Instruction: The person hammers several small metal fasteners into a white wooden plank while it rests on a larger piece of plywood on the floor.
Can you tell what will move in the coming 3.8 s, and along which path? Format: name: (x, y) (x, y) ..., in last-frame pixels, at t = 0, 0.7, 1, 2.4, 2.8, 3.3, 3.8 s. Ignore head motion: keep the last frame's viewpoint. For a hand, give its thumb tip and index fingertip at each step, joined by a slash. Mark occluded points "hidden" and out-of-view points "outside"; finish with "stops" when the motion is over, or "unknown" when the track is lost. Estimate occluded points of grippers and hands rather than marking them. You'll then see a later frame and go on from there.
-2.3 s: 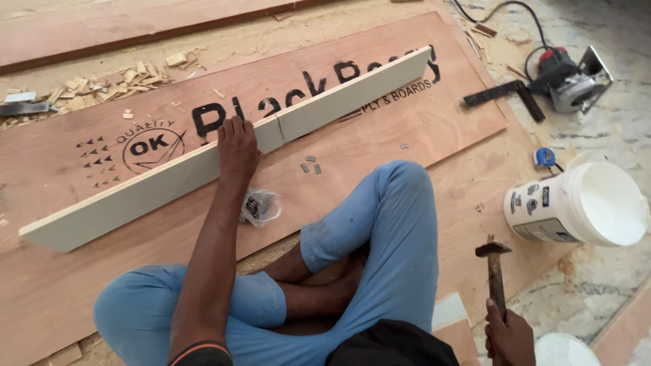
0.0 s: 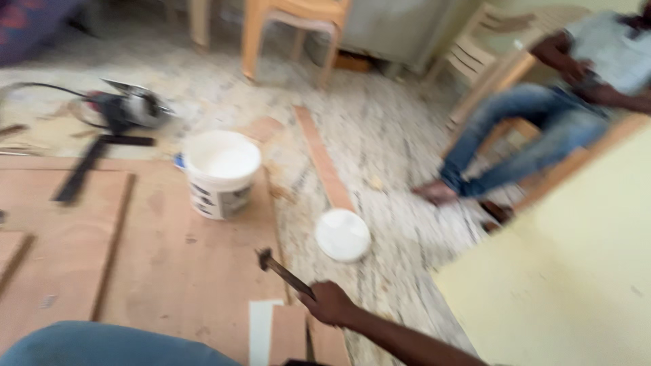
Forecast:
wooden-handled hammer: (292, 280) (283, 303) (317, 282) (312, 254) (303, 259) (292, 262) (282, 269)
right hand: (299, 294)/(315, 305) (292, 317)/(309, 328) (326, 293)/(327, 291) (323, 270)/(340, 276) (315, 274)/(332, 283) (300, 277)/(318, 287) (287, 281)/(303, 291)

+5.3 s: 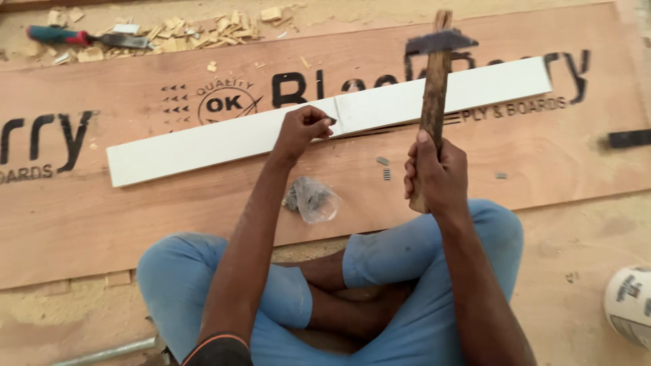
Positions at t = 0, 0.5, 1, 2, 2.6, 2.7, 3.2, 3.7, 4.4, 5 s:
wooden-handled hammer: (432, 110) (433, 122) (414, 131) (372, 123) (360, 138) (364, 131) (369, 128) (365, 141) (374, 130) (365, 139)
small corrugated metal fastener: (331, 121) (330, 109) (338, 109) (332, 111) stops
left hand: (328, 120)/(327, 119) (323, 112)/(323, 113) (332, 112)/(332, 109) (337, 115)/(333, 102) (337, 117)/(331, 93) (338, 117)/(331, 93) (339, 118)/(330, 91) (338, 119)/(329, 92) (339, 118)/(337, 113) (339, 117)/(336, 103)
right hand: (426, 134)/(416, 157) (426, 133)/(413, 157) (404, 144)/(398, 164) (364, 150)/(373, 159) (359, 157)/(371, 165) (360, 155)/(372, 162) (363, 154)/(376, 160) (362, 156)/(375, 163) (367, 153)/(378, 162) (362, 159)/(375, 165)

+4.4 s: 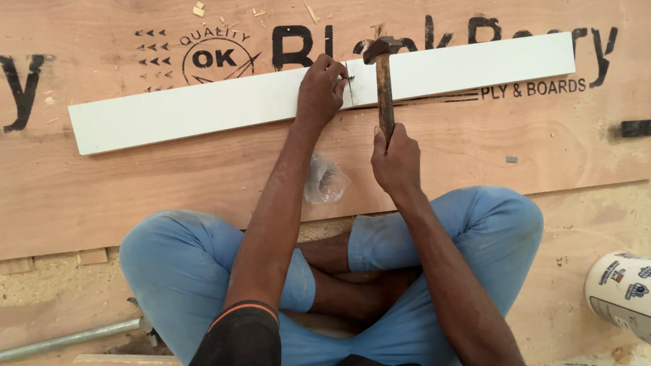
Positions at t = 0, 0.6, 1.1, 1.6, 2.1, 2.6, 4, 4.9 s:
wooden-handled hammer: (386, 104) (372, 111) (379, 103) (391, 94) (408, 76) (398, 95) (372, 119) (382, 99)
left hand: (344, 83)/(342, 76) (343, 81)/(341, 64) (342, 82)/(341, 63) (343, 84)/(342, 56) (340, 82)/(336, 51) (342, 82)/(345, 78) (344, 87)/(342, 74) (341, 85)/(342, 68)
right hand: (375, 130)/(385, 140) (367, 135)/(379, 142) (372, 127)/(384, 135) (383, 124)/(394, 132) (390, 116)/(400, 123) (385, 123)/(390, 138) (366, 141)/(378, 148) (373, 129)/(385, 138)

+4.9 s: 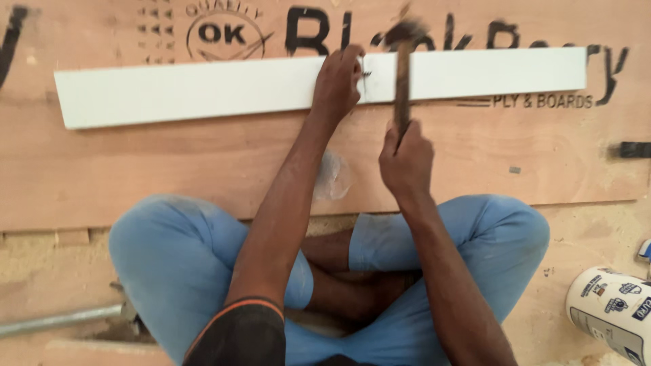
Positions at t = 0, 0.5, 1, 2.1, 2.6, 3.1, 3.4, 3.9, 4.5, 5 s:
wooden-handled hammer: (402, 97) (425, 83) (408, 96) (396, 107) (403, 109) (378, 116) (387, 107) (465, 106) (504, 107) (496, 112)
small corrugated metal fastener: (365, 74) (364, 74) (361, 74) (360, 78) (360, 78) (360, 78) (360, 78) (360, 78) (356, 71) (354, 65)
left hand: (357, 76)/(361, 58) (355, 77)/(359, 55) (355, 76)/(356, 52) (310, 59)/(310, 53) (332, 111)/(327, 56) (333, 109)/(328, 58) (332, 107)/(326, 56) (355, 59)/(355, 45) (368, 50)/(372, 45) (346, 67)/(348, 63)
right hand: (389, 127)/(399, 137) (399, 125)/(408, 132) (392, 128)/(401, 133) (380, 134)/(386, 146) (388, 134)/(391, 146) (370, 138)/(380, 148) (376, 131)/(384, 145) (447, 122)/(436, 139) (487, 121)/(469, 137) (484, 121)/(466, 138)

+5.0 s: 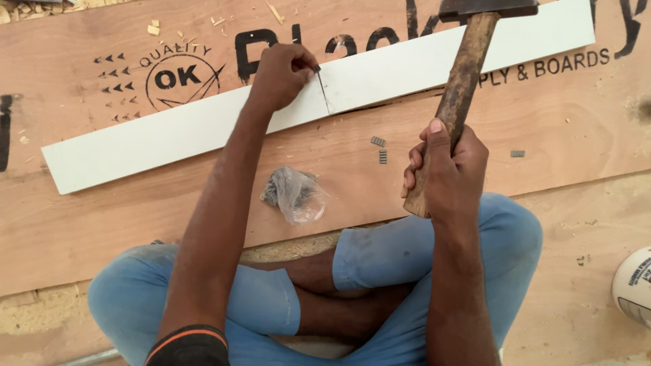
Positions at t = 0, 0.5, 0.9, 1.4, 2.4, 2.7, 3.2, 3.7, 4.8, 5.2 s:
wooden-handled hammer: (454, 104) (444, 104) (411, 105) (425, 106) (421, 106) (419, 107) (416, 108) (416, 107) (370, 112) (362, 112)
small corrugated metal fastener: (316, 68) (326, 82) (325, 84) (336, 71) (323, 74) (321, 73) (325, 81) (328, 84) (329, 78) (333, 78)
left hand: (312, 70)/(314, 66) (322, 82)/(322, 78) (319, 83)/(321, 79) (330, 73)/(340, 71) (324, 78)/(328, 64) (318, 72)/(322, 69) (322, 83)/(324, 79) (324, 84)/(325, 81) (328, 80)/(323, 60) (324, 82)/(322, 54)
right hand: (437, 118)/(425, 139) (426, 117)/(416, 137) (396, 123)/(393, 142) (407, 121)/(401, 140) (406, 120)/(400, 139) (404, 120)/(397, 139) (400, 121)/(396, 140) (399, 119)/(397, 140) (361, 137)/(374, 150) (356, 139)/(371, 149)

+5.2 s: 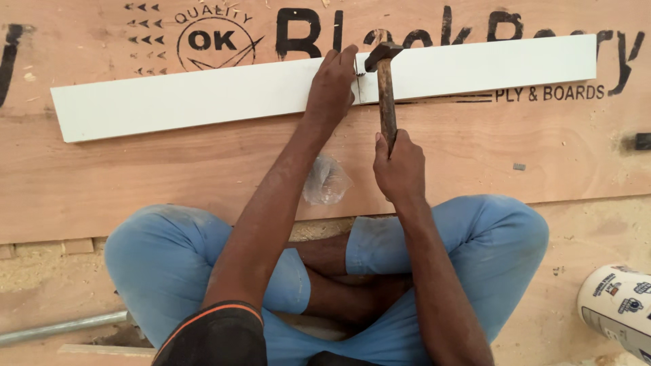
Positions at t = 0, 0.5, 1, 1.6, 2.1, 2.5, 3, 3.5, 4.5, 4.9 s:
wooden-handled hammer: (387, 110) (388, 106) (385, 117) (382, 115) (383, 112) (403, 95) (438, 85) (422, 86) (392, 114) (389, 114)
right hand: (378, 134)/(388, 146) (378, 136)/(390, 147) (379, 136)/(390, 147) (375, 140)/(388, 147) (375, 138)/(388, 146) (384, 132)/(394, 141) (400, 126)/(409, 136) (400, 124)/(410, 131) (384, 131)/(395, 141) (379, 133)/(392, 143)

